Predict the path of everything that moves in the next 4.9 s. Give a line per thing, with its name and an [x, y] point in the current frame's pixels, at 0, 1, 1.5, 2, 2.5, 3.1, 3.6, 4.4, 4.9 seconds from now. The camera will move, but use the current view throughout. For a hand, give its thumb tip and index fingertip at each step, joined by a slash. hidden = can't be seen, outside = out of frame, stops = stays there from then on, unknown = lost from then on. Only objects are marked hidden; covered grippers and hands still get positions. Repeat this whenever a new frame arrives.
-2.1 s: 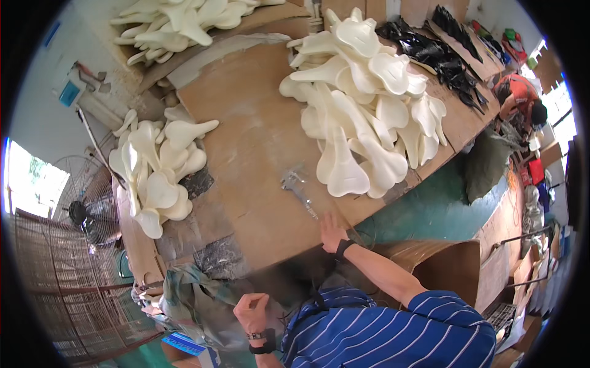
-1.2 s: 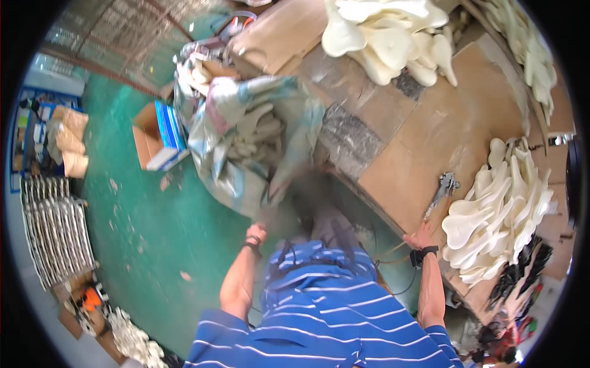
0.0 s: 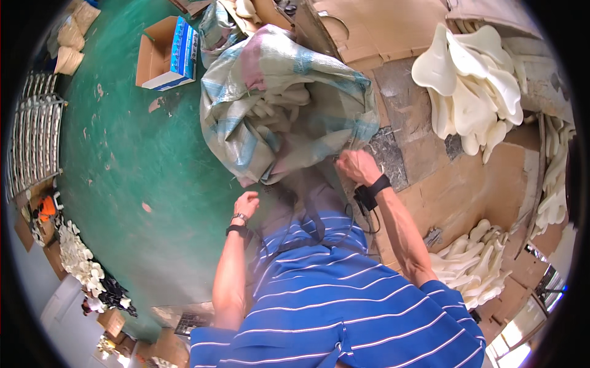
woven sack with blue and pink stripes: [284, 103] [284, 103] [284, 103] [284, 103] [279, 98] [266, 95] stops
left hand: [256, 200]/[255, 194] [251, 216]/[251, 211] [232, 117]/[234, 112] [256, 134]/[255, 129] [241, 120]/[238, 116] [249, 107]/[241, 108] [250, 102]/[241, 102] [270, 98]/[262, 102] [276, 116]/[270, 112]
right hand: [338, 164]/[347, 166] [316, 158]/[320, 155] [237, 175]/[238, 184] [270, 149]/[279, 149] [267, 72]/[271, 70] [269, 101]/[274, 104] [276, 99]/[276, 108] [283, 105]/[279, 115] [289, 123]/[272, 130]

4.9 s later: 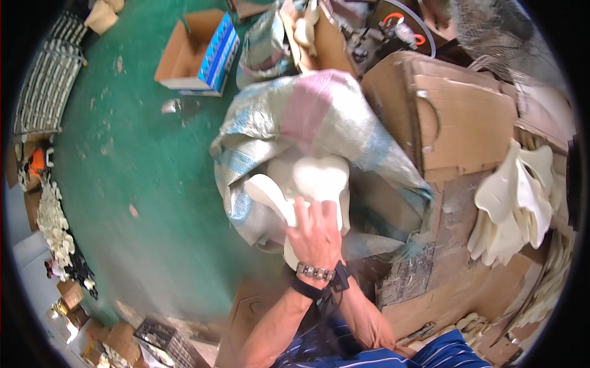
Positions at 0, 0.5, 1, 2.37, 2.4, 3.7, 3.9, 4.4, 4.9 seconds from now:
stack of white foam saddle pads: [321, 189] [404, 246] [450, 328] [449, 312] [449, 311] [452, 313] [452, 315] [453, 312] [476, 322]
small stack of white foam saddle pads: [272, 198] [301, 332] [449, 341] [486, 297] [487, 297] [477, 318] [476, 321] [466, 309] [468, 308]
left hand: [329, 215]/[324, 209] outside [443, 360]/[453, 354] [473, 324]/[481, 306] [473, 324]/[481, 306] [457, 333]/[475, 310] [456, 333]/[474, 312] [464, 301]/[478, 287] [463, 299]/[475, 287]
right hand: [329, 208]/[305, 206] [386, 309]/[359, 287] [442, 350]/[439, 333] [446, 323]/[432, 322] [446, 323]/[433, 323] [454, 323]/[465, 321] [460, 322]/[472, 320] [462, 325]/[470, 322] [483, 334]/[484, 337]

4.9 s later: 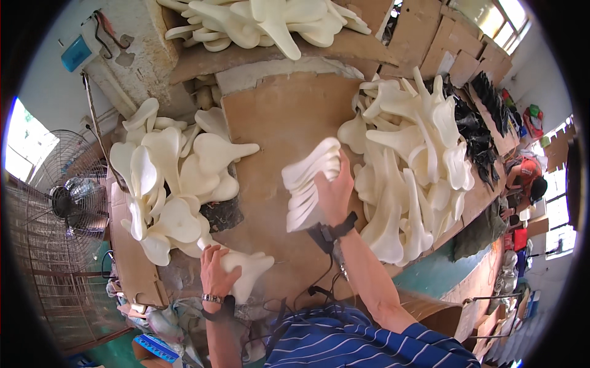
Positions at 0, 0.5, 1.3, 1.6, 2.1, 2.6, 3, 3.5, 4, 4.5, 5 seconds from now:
stack of white foam saddle pads: [309, 184] [284, 140] [286, 146] [291, 154] stops
small stack of white foam saddle pads: [242, 267] [241, 257] [255, 244] [259, 230] [304, 224] [309, 220] [294, 214] [299, 219] stops
left hand: [237, 269]/[226, 252] [240, 269]/[230, 251] [248, 265]/[240, 242] [228, 244]/[222, 226] [283, 236]/[287, 231] [308, 228]/[307, 206] [275, 231]/[270, 217] [241, 333]/[237, 331] [228, 336]/[227, 334] [231, 338]/[228, 337] [235, 336]/[230, 332]
right hand: [321, 172]/[338, 151] [285, 142]/[304, 122] [284, 158]/[305, 133] [319, 203]/[317, 191] [307, 222]/[309, 204] [308, 226]/[316, 202] [301, 211]/[310, 196] [304, 220]/[314, 198] [232, 305]/[213, 289] stops

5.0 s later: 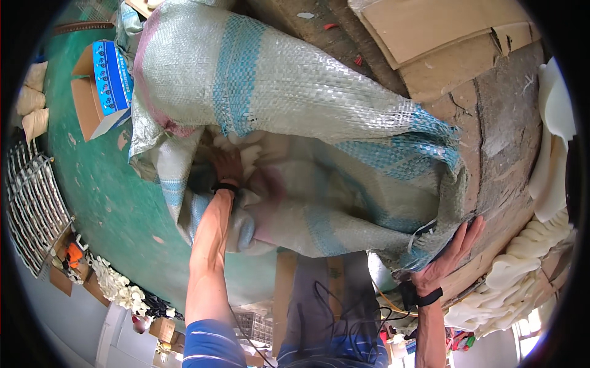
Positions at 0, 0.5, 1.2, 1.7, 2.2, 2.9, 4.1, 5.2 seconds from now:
stack of white foam saddle pads: [235, 152] [239, 158] hidden [485, 337] [483, 330] [479, 325] [479, 293] [507, 350]
white foam saddle pad: hidden hidden hidden hidden hidden hidden [446, 299] [494, 339]
left hand: [236, 161]/[233, 148] [244, 176]/[225, 147] unknown
right hand: [415, 243]/[468, 220] [412, 240]/[462, 217] outside/[498, 352] [451, 324]/[477, 316] [463, 320]/[487, 313] [462, 324]/[482, 318] [498, 266]/[499, 260] [485, 350]/[483, 345]

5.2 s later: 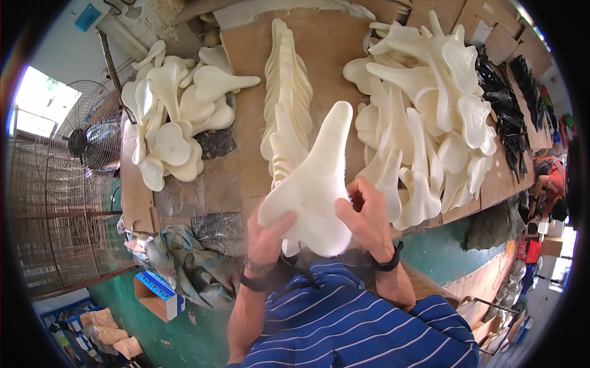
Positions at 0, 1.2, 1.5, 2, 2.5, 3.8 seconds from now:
white foam saddle pad: [313, 189] [336, 194] [294, 186] [297, 185] [296, 186] [307, 207]
left hand: [293, 216]/[288, 193] [320, 251]/[331, 215] [297, 236]/[287, 210] [285, 232]/[280, 204] [287, 231]/[278, 202] [283, 231]/[284, 210]
right hand: [338, 202]/[345, 200] [344, 200]/[341, 188] [328, 207]/[326, 189] [307, 211]/[316, 187] [305, 207]/[312, 187] [311, 222]/[305, 213]

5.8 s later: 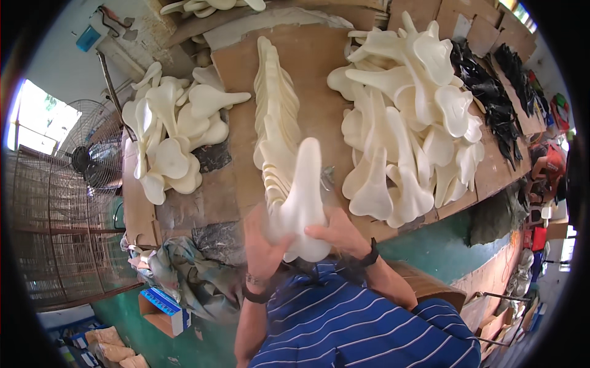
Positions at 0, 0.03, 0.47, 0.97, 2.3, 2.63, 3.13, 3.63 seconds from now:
white foam saddle pad: [303, 207] [301, 208] [300, 217] [303, 215] [300, 204] [294, 208] [309, 213] [310, 225]
left hand: [286, 231]/[262, 207] [290, 234]/[266, 206] [305, 239]/[290, 212] [310, 236]/[291, 211] [294, 242]/[291, 224] [295, 231]/[286, 220] [295, 237]/[297, 222] [285, 251]/[295, 232]
right hand: [307, 229]/[303, 215] [307, 230]/[302, 214] [312, 233]/[298, 217] [315, 228]/[301, 216] [324, 225]/[328, 205] [319, 232]/[321, 213] [327, 238]/[331, 221] [328, 250]/[336, 235]

